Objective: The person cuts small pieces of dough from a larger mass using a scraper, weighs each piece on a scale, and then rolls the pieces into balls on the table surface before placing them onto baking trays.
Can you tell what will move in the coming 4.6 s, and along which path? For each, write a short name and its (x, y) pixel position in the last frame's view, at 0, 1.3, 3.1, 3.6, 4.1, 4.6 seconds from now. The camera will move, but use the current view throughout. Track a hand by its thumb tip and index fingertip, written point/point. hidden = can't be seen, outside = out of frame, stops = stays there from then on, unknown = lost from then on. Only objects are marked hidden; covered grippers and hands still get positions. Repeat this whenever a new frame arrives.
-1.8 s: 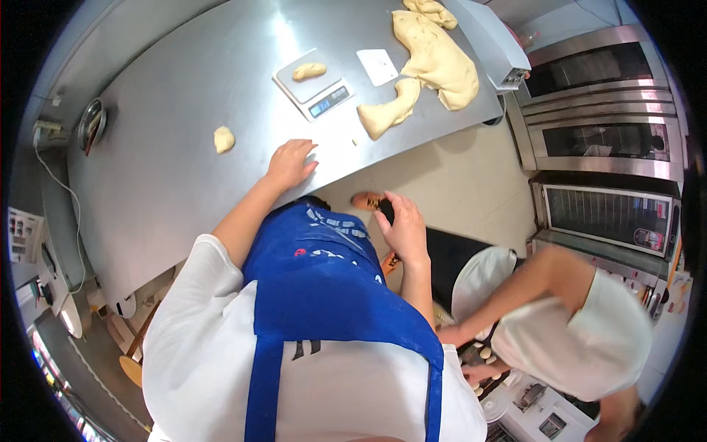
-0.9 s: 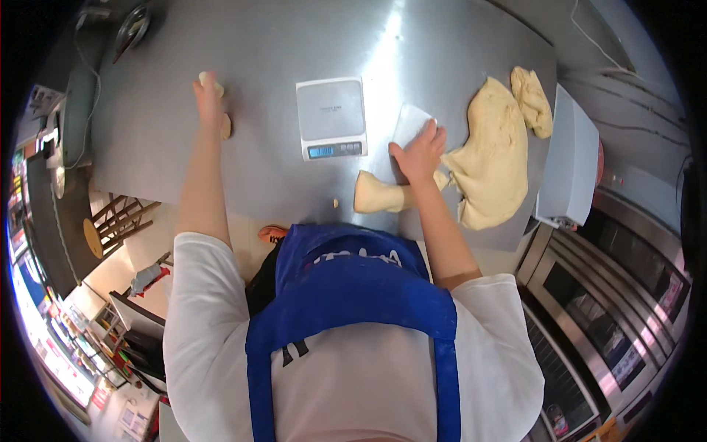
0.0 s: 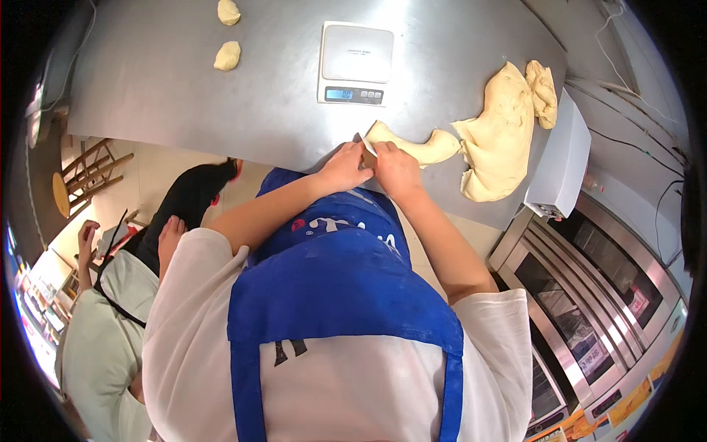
white plastic dough scraper: (367, 147) (404, 187) (379, 176) (416, 183) (392, 170) (334, 157)
small dough piece: hidden (348, 54) (348, 54) (348, 54) (357, 57) (317, 149)
left hand: (368, 168)/(364, 151) (359, 148)/(372, 120) (373, 137)/(393, 99) (352, 151)/(364, 132) (359, 63)/(366, 44) (320, 155)/(327, 129)
right hand: (378, 155)/(380, 151) (409, 183)/(409, 180) (386, 171)/(386, 168) (419, 180)/(417, 178) (394, 168)/(397, 161) (340, 171)/(343, 156)

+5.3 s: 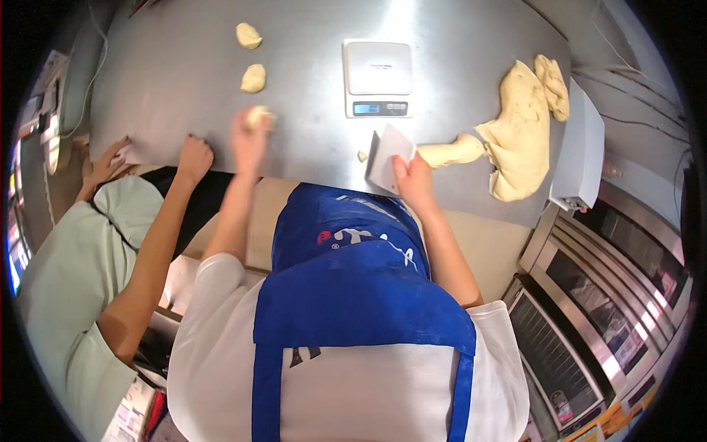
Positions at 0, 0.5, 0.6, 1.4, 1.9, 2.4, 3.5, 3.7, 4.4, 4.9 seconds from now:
white plastic dough scraper: (390, 157) (402, 148) (396, 145) (421, 181) (424, 173) (409, 171) (420, 177) (437, 195) (432, 170) (379, 174)
small dough piece: (258, 117) (231, 115) stops
small dough piece: hidden hidden hidden (380, 72) (380, 72) (380, 72) (380, 72) (380, 72) (382, 74) (327, 150)
left hand: (270, 118)/(253, 106) (392, 162)/(395, 136) (391, 160)/(393, 136) (413, 167)/(435, 138) (394, 156)/(402, 141) (394, 155)/(402, 146) (414, 164)/(417, 133) (400, 148)/(406, 127) (383, 76)/(396, 58) (331, 147)/(321, 135)
right hand: (396, 153)/(396, 151) (403, 155)/(408, 151) (399, 150)/(405, 147) (426, 172)/(426, 168) (432, 175)/(435, 164) (414, 165)/(420, 153) (423, 170)/(417, 167) (440, 190)/(438, 189) (438, 174)/(439, 170) (384, 174)/(389, 163)

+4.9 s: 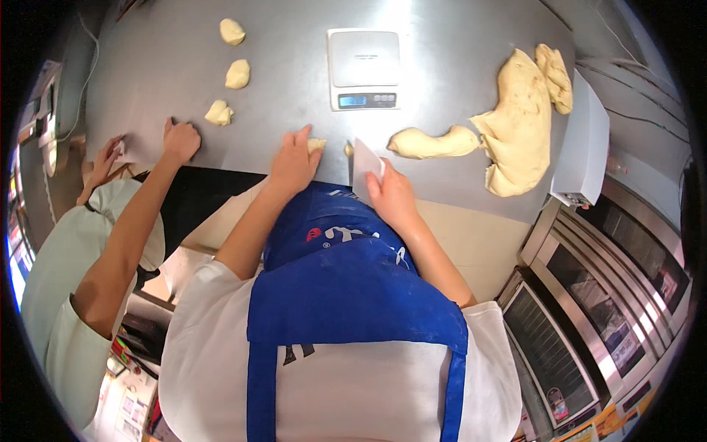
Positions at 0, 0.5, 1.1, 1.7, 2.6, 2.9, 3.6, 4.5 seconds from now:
white plastic dough scraper: (367, 169) (321, 150) (417, 148) (426, 162) (399, 135) (409, 134) (392, 128) (430, 186)
long strip of dough: (433, 144) (433, 144) (433, 144) (433, 144) (448, 142) (452, 143) (452, 143) (442, 142)
small dough piece: (315, 145) (316, 156) (196, 78) stops
small dough piece: hidden hidden hidden hidden (388, 142) (390, 138) (379, 140) (361, 61)
left hand: (319, 143)/(309, 129) (318, 158)/(311, 139) (251, 99)/(240, 76) (356, 154)/(357, 142) (392, 147)/(389, 128) (390, 150)/(385, 127) (374, 148)/(382, 126) (395, 148)/(402, 124)
right hand: (372, 169)/(377, 158) (329, 157)/(333, 153) (425, 142)/(426, 137) (433, 161)/(434, 156) (404, 139)/(408, 135) (409, 130)/(415, 129) (396, 134)/(400, 132) (439, 180)/(435, 177)

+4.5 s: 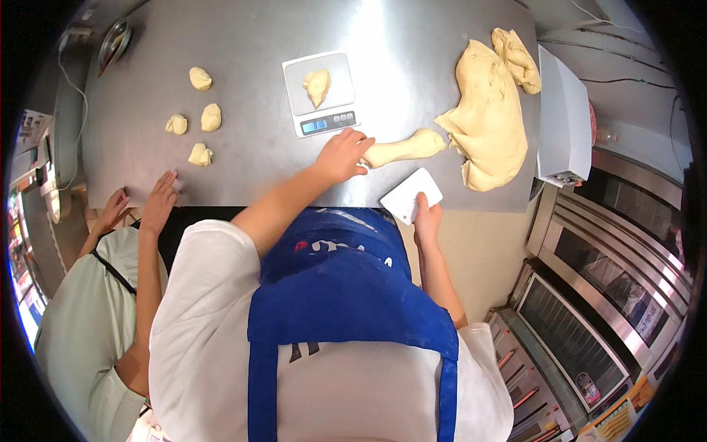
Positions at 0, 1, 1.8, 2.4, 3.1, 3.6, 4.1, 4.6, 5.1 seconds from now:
white plastic dough scraper: (410, 194) (359, 164) (393, 163) (385, 138) (405, 165) (425, 160) (349, 163) (379, 174) (366, 148)
long strip of dough: (404, 149) (395, 147) (394, 139) (394, 139) (423, 140) (376, 152) (378, 156) (368, 154) (391, 154)
small dough piece: (317, 86) (317, 86) (167, 86) stops
small dough piece: hidden hidden hidden (370, 154) (316, 78) stops
left hand: (368, 163)/(371, 138) (347, 155)/(345, 151) (167, 83)/(161, 87) (370, 169)/(367, 141) (404, 158)/(406, 129) (343, 163)/(346, 143) (340, 158)/(339, 151) (328, 86)/(326, 73) (361, 165)/(360, 143)
right hand: (417, 187)/(415, 185) (361, 158)/(369, 154) (398, 159)/(401, 151) (383, 140)/(388, 134) (411, 156)/(408, 153) (430, 161)/(430, 153) (349, 160)/(356, 149) (384, 169)/(388, 157) (369, 156)/(373, 150)

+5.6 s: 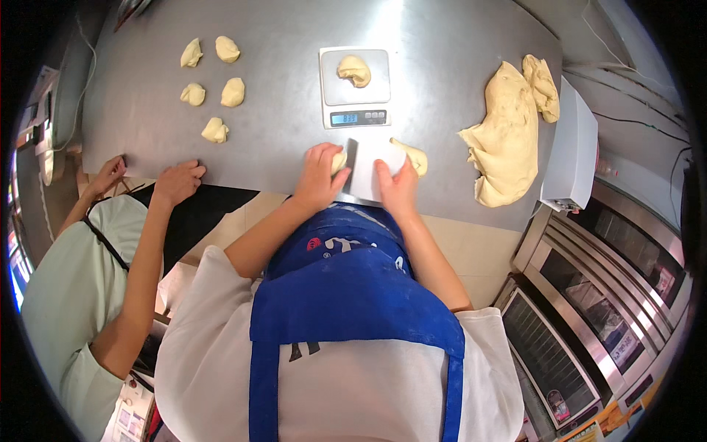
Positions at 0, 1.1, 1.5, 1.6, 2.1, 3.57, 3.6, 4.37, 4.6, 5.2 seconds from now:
white plastic dough scraper: (374, 168) (418, 180) (415, 182) (420, 185) (422, 198) (367, 162) (367, 162) (361, 151) (373, 173) (395, 165)
long strip of dough: (412, 158) (412, 158) (412, 158) (412, 158) (412, 158) (387, 155) (388, 155) (394, 154) (394, 154) (387, 146)
small dough piece: (353, 71) (353, 71) (291, 60) (251, 27) (260, 22) stops
small dough piece: (337, 161) (324, 173) (324, 173) (324, 173) (323, 167) (344, 65) stops
left hand: (347, 167)/(339, 144) (308, 131)/(303, 104) (293, 62)/(285, 45) (272, 30)/(252, 17) (323, 173)/(331, 150) (360, 159)/(361, 153) (359, 160)/(359, 153) (352, 157)/(358, 139) (351, 119)/(350, 110) (377, 165)/(380, 131)
right hand: (385, 156)/(392, 147) (421, 176)/(428, 173) (417, 181)/(425, 176) (421, 183)/(428, 179) (429, 194)/(434, 192) (370, 169)/(378, 159) (367, 167)/(375, 157) (364, 159)/(369, 153) (382, 167)/(385, 159) (399, 161)/(397, 155)

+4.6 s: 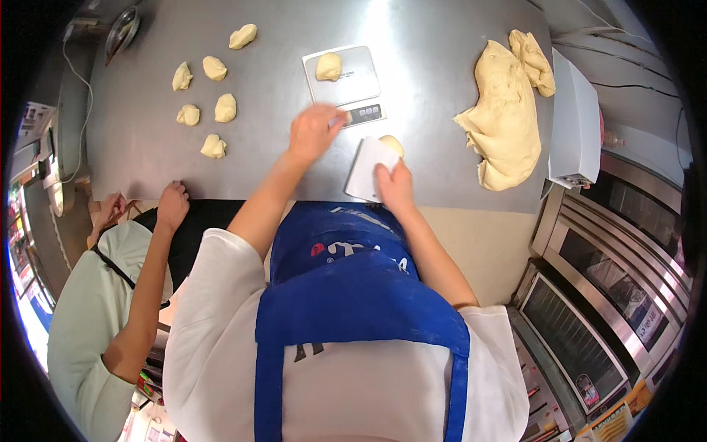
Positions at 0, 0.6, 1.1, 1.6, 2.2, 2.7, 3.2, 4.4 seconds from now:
white plastic dough scraper: (371, 169) (394, 159) (412, 168) (414, 169) (397, 162) (368, 140) (413, 181) (391, 172)
long strip of dough: (391, 146) (380, 140) (375, 153) stops
small dough piece: (328, 66) (328, 66) (328, 66) (314, 59) (191, 45) stops
small dough piece: hidden hidden hidden hidden hidden (363, 157) (334, 83) (335, 85)
left hand: (342, 118)/(340, 110) (376, 161)/(373, 126) (353, 166)/(351, 153) (319, 59)/(311, 47) (307, 78)/(297, 63) (366, 169)/(361, 142) (346, 109)/(336, 71) (339, 89)/(338, 67)
right hand: (380, 162)/(383, 154) (398, 154)/(396, 149) (422, 166)/(423, 163) (422, 170)/(423, 166) (399, 159)/(403, 145) (376, 145)/(381, 140) (415, 168)/(421, 164) (395, 168)/(399, 154)

